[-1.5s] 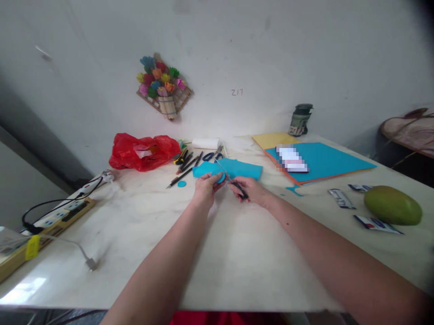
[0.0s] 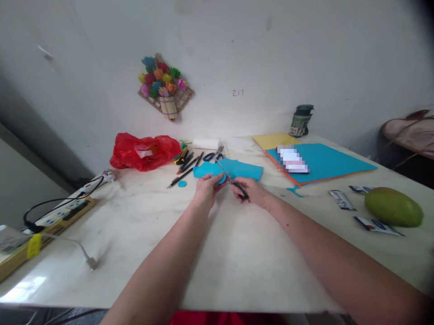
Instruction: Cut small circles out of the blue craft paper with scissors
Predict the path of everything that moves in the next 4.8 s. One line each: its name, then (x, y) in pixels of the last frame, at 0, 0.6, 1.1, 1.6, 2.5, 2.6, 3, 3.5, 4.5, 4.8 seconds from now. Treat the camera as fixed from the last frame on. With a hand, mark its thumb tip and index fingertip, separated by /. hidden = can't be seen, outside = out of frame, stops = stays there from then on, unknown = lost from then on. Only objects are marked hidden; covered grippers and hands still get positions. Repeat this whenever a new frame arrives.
black-handled scissors: (234, 182) (234, 182) (234, 183) (234, 183) (238, 181) (238, 181) (237, 182) (237, 183) (242, 169) (243, 171)
larger blue paper circle: (222, 179) (221, 178) (221, 179) (220, 178) (223, 179) (223, 179) (223, 179) (221, 180) (230, 178) (231, 179)
left hand: (225, 173)/(220, 175) (224, 174)/(218, 175) (224, 173)/(218, 175) (223, 173)/(216, 175) (225, 175)/(222, 179) (224, 175)/(222, 179) (223, 175)/(221, 179) (223, 176)/(221, 179) (226, 175)/(226, 177) (225, 172)/(229, 177)
right hand: (228, 188)/(232, 190) (229, 187)/(233, 191) (230, 188)/(230, 190) (231, 188)/(231, 190) (234, 185)/(239, 192) (235, 185)/(237, 192) (234, 186)/(236, 191) (233, 188)/(235, 191) (235, 179)/(237, 171) (235, 179)/(237, 169)

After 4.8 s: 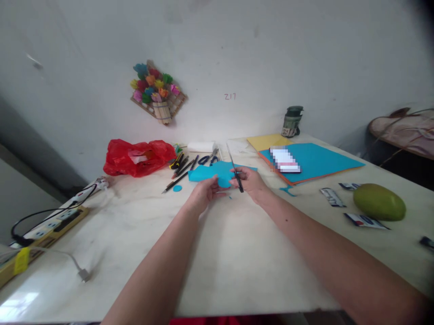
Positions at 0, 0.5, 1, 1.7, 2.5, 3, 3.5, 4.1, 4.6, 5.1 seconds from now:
black-handled scissors: (236, 173) (233, 176) (233, 176) (235, 173) (239, 174) (235, 175) (235, 173) (230, 179) stops
larger blue paper circle: (224, 181) (223, 187) (224, 187) (225, 188) (224, 188) (225, 188) (225, 186) (218, 180) stops
left hand: (218, 176)/(222, 180) (219, 183)/(216, 186) (220, 185)/(218, 185) (224, 185)/(219, 188) (222, 185)/(218, 187) (220, 180)/(220, 186) (225, 184)/(219, 187) (219, 179)/(213, 181) (215, 175)/(212, 177) (215, 176)/(213, 179)
right hand: (228, 181)/(231, 171) (228, 185)/(228, 175) (228, 184)/(228, 174) (229, 181)/(230, 173) (232, 179)/(234, 174) (228, 184)/(229, 174) (228, 182)/(231, 173) (227, 181)/(228, 184) (227, 184)/(227, 189) (229, 183)/(227, 189)

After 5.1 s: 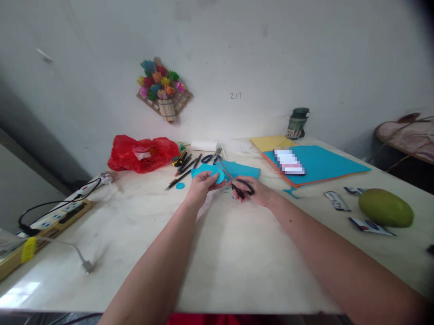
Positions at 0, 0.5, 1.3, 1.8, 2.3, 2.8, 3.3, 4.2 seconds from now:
black-handled scissors: (234, 181) (233, 183) (232, 184) (232, 184) (232, 184) (236, 178) (244, 173) (256, 169)
larger blue paper circle: (219, 177) (218, 180) (217, 180) (217, 179) (216, 180) (216, 176) (213, 171) (226, 195)
left hand: (219, 175)/(217, 177) (220, 176)/(215, 178) (218, 176)/(212, 178) (219, 176)/(212, 179) (218, 176)/(213, 177) (214, 173)/(212, 176) (211, 171)/(213, 173) (225, 190)/(219, 197)
right hand: (232, 182)/(230, 188) (229, 186)/(229, 190) (229, 189)/(228, 190) (230, 189)/(228, 189) (228, 189)/(228, 190) (230, 183)/(233, 180) (245, 178)/(244, 172) (257, 174)/(259, 173)

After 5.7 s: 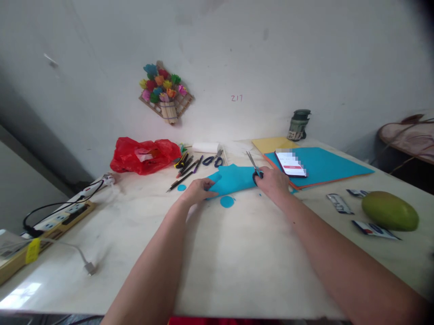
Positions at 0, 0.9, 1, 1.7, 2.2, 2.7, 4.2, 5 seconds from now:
black-handled scissors: (256, 170) (255, 164) (259, 161) (252, 169) (254, 162) (242, 173) (235, 176) (235, 176)
larger blue paper circle: (227, 201) (227, 201) (227, 201) (227, 201) (227, 201) (227, 201) (230, 188) (229, 188)
blue paper sheet with cut edge: (231, 179) (230, 160) (231, 157) (211, 160) (218, 163) (224, 165) stops
left hand: (218, 195)/(215, 186) (216, 182)/(224, 172) (216, 175)/(223, 166) (216, 182)/(215, 179) (235, 180)/(234, 173) (219, 176)/(218, 175) (230, 185)/(224, 189) (232, 184)/(223, 189)
right hand: (257, 175)/(258, 171) (255, 171)/(256, 164) (257, 169)/(258, 161) (248, 177)/(249, 173) (252, 172)/(252, 165) (240, 179)/(242, 177) (230, 184)/(234, 187) (230, 183)/(233, 186)

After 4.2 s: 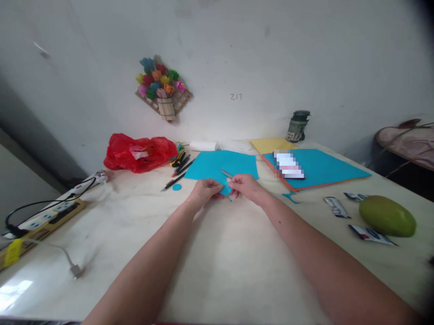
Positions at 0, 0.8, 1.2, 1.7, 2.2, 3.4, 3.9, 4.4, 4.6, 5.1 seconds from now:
black-handled scissors: (229, 177) (229, 177) (229, 177) (229, 177) (229, 177) (232, 176) (259, 173) (255, 172) (259, 165) (255, 167)
larger blue paper circle: (226, 189) (226, 188) (226, 188) (207, 173) (221, 182) (225, 191) (201, 171) (214, 159) (207, 140) (175, 155)
blue paper sheet with cut edge: (222, 165) (222, 165) (222, 165) (222, 165) (222, 165) (222, 165) (222, 166) (229, 162) (231, 154) (203, 163)
left hand: (227, 185)/(220, 189) (228, 184)/(219, 189) (227, 183)/(220, 188) (209, 170)/(205, 177) (223, 179)/(218, 186) (222, 187)/(224, 188) (198, 172)/(197, 172) (210, 157)/(207, 158) (203, 141)/(201, 141) (182, 157)/(179, 158)
right hand: (226, 185)/(231, 188) (227, 183)/(229, 187) (227, 184)/(229, 186) (254, 165)/(251, 168) (267, 168)/(265, 170) (239, 186)/(234, 179) (252, 178)/(257, 173) (248, 174)/(252, 167) (253, 169)/(257, 162) (251, 171)/(254, 165)

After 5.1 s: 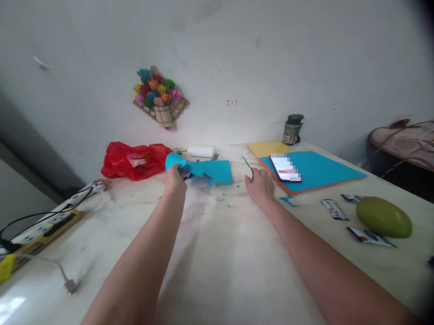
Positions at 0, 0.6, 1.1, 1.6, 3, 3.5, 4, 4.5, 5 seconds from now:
black-handled scissors: (252, 172) (238, 169) (236, 175) (236, 184) stops
larger blue paper circle: (172, 162) hidden hidden hidden (175, 190) (199, 203) stops
blue paper sheet with cut edge: (201, 169) (212, 163) (225, 173) (232, 173) stops
long black pen: (171, 188) (171, 188) (171, 188) (171, 188) hidden (203, 180) (211, 198) stops
left hand: (179, 164)/(177, 164) (219, 184)/(217, 185) (220, 187)/(221, 185) (200, 172)/(199, 176) (172, 184)/(170, 189) (200, 198)/(197, 198) (166, 176)/(163, 177) (167, 180)/(164, 182) (161, 175)/(163, 176)
right hand: (248, 175)/(251, 170) (238, 177)/(240, 168) (236, 179)/(238, 172) (222, 183)/(227, 182) unknown

